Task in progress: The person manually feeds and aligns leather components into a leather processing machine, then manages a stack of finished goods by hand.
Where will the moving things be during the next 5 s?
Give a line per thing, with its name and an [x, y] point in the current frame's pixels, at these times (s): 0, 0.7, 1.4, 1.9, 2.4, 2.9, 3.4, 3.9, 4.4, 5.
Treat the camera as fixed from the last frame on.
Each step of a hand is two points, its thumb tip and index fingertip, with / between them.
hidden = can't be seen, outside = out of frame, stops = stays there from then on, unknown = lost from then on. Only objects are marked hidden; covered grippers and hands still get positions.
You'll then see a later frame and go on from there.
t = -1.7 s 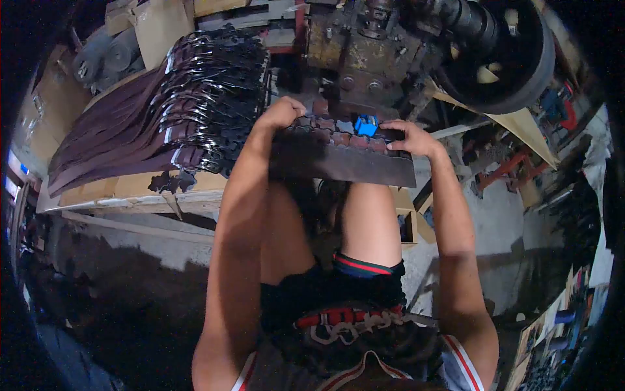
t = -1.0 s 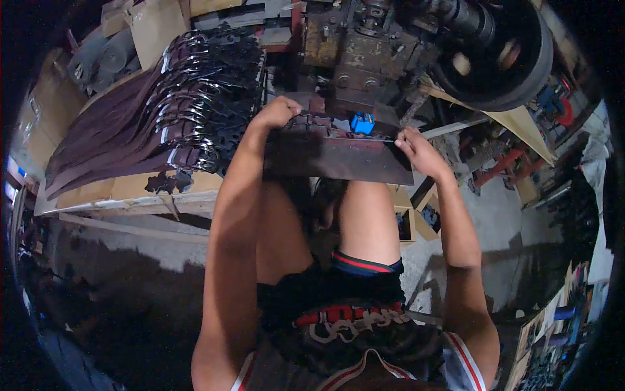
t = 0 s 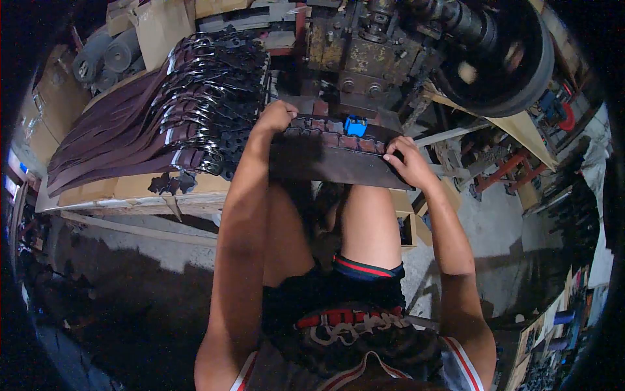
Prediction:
blue cutting die: [355, 126] [355, 126] [355, 126] [355, 126] [354, 127] [394, 122] [382, 167] stops
left hand: [294, 114]/[295, 112] [310, 123]/[310, 111] [316, 133]/[316, 125] [316, 133]/[316, 124] [316, 135]/[316, 126] [316, 133]/[315, 125] [323, 132]/[325, 123] [337, 147]/[337, 135] stops
right hand: [388, 157]/[393, 153] [368, 191]/[373, 187] [370, 191]/[374, 188] [379, 189]/[383, 187] [360, 134]/[363, 117] [396, 131]/[401, 121] [385, 179]/[391, 156] [350, 137]/[354, 128] [349, 137]/[350, 128] [352, 128]/[350, 117]

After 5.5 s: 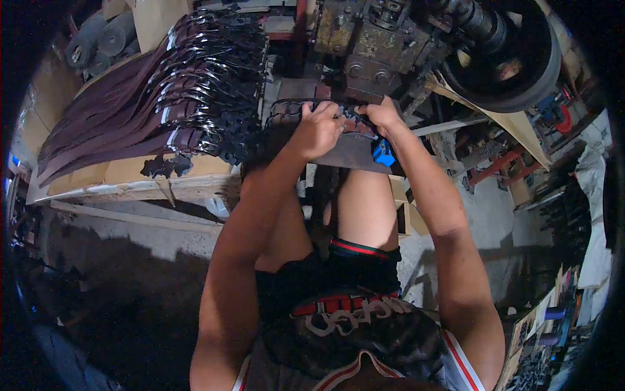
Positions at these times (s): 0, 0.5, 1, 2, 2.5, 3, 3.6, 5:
left hand: [337, 130]/[343, 119] [342, 129]/[350, 120] [349, 133]/[356, 119] [345, 134]/[353, 122] [347, 125]/[347, 109] [354, 121]/[350, 117] [353, 118]/[350, 113] [360, 106]/[359, 98]
right hand: [356, 110]/[356, 99] [350, 113]/[348, 100] [355, 108]/[356, 101] [354, 107]/[359, 103] [360, 115]/[356, 108] [354, 110]/[352, 104] [354, 106]/[357, 101] [358, 120]/[358, 117]

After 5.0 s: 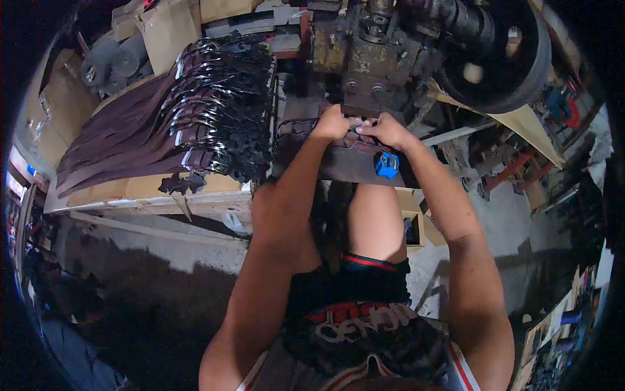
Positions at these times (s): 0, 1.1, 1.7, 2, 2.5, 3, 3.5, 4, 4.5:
blue cutting die: [387, 165] [387, 165] [387, 165] [387, 165] [387, 165] [387, 165] [388, 165] [388, 164] [410, 143]
dark leather sheet with cut-outs: [351, 136] [348, 139] [343, 133] [338, 132] [330, 133] [321, 134] [336, 133] [350, 134] [351, 131]
small hide-shaped leather cutout: hidden [354, 128] [327, 102] [325, 110] [298, 122] [158, 188] hidden hidden hidden
left hand: [360, 121]/[360, 113] [349, 109]/[349, 106] [327, 98]/[323, 105] [323, 99]/[329, 108] [293, 118]/[307, 126] [155, 187]/[153, 184] [148, 184]/[139, 185] [324, 131]/[314, 116] [323, 124]/[318, 106]
right hand: [360, 135]/[360, 132] [358, 133]/[361, 137] [360, 141]/[367, 143] [361, 140]/[360, 138] [365, 134]/[361, 132] [371, 124]/[368, 124] [391, 170]/[396, 145] [391, 175]/[398, 152] [428, 144]/[407, 144]

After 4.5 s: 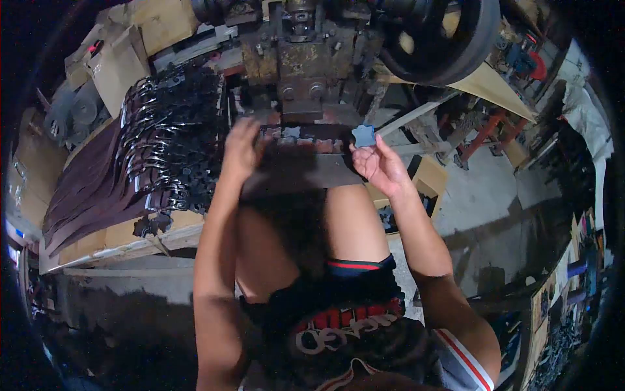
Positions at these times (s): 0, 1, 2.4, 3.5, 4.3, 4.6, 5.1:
blue cutting die: [363, 136] [455, 200] [381, 100] [302, 125] stops
dark leather sheet with cut-outs: [299, 138] [317, 140] [290, 133] [286, 140] stops
left hand: [269, 138]/[261, 120] [422, 207]/[427, 198] [289, 157]/[262, 128] stops
right hand: [380, 133]/[358, 138] [461, 206]/[451, 203] [385, 104]/[376, 103] [306, 133]/[304, 117] stops

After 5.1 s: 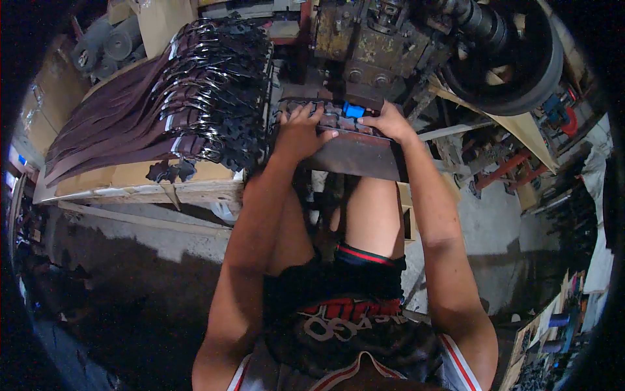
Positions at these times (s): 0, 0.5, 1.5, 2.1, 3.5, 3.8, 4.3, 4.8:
blue cutting die: [353, 110] [353, 111] [354, 112] [354, 112] [379, 114] stops
small hide-shaped leather cutout: hidden hidden hidden hidden [351, 113] [330, 78] [317, 91] [307, 115]
left hand: [334, 134]/[319, 104] [336, 133]/[320, 106] [331, 130]/[320, 106] [333, 130]/[320, 104] [352, 112]/[355, 102] [336, 87]/[334, 85] [310, 88]/[315, 83] [293, 92]/[334, 94]
right hand: [361, 121]/[361, 104] [361, 122]/[361, 103] [419, 172]/[426, 164] [369, 119]/[373, 99] [375, 123]/[382, 108] stops

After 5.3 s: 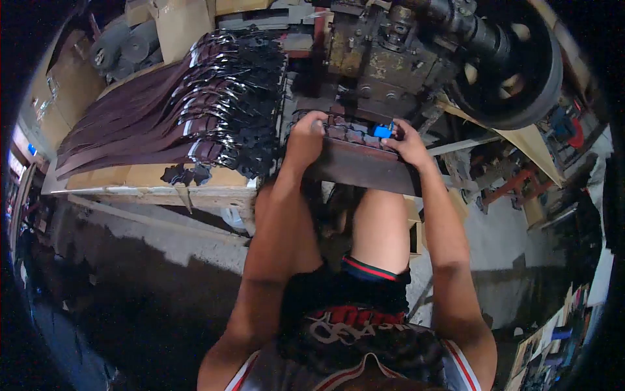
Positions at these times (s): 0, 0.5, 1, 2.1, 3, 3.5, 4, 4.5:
blue cutting die: [384, 131] [381, 129] [380, 129] [376, 128] [376, 128] [367, 126] stops
left hand: [322, 126]/[324, 115] [326, 127]/[330, 116] [329, 124]/[329, 116] [325, 122]/[322, 121] [308, 121]/[310, 119] stops
right hand: [383, 142]/[388, 122] [381, 139]/[384, 117] [380, 138]/[383, 117] [393, 138]/[396, 118] [378, 136]/[380, 119] [371, 135]/[373, 124] [374, 135]/[375, 119] [398, 162]/[406, 147]

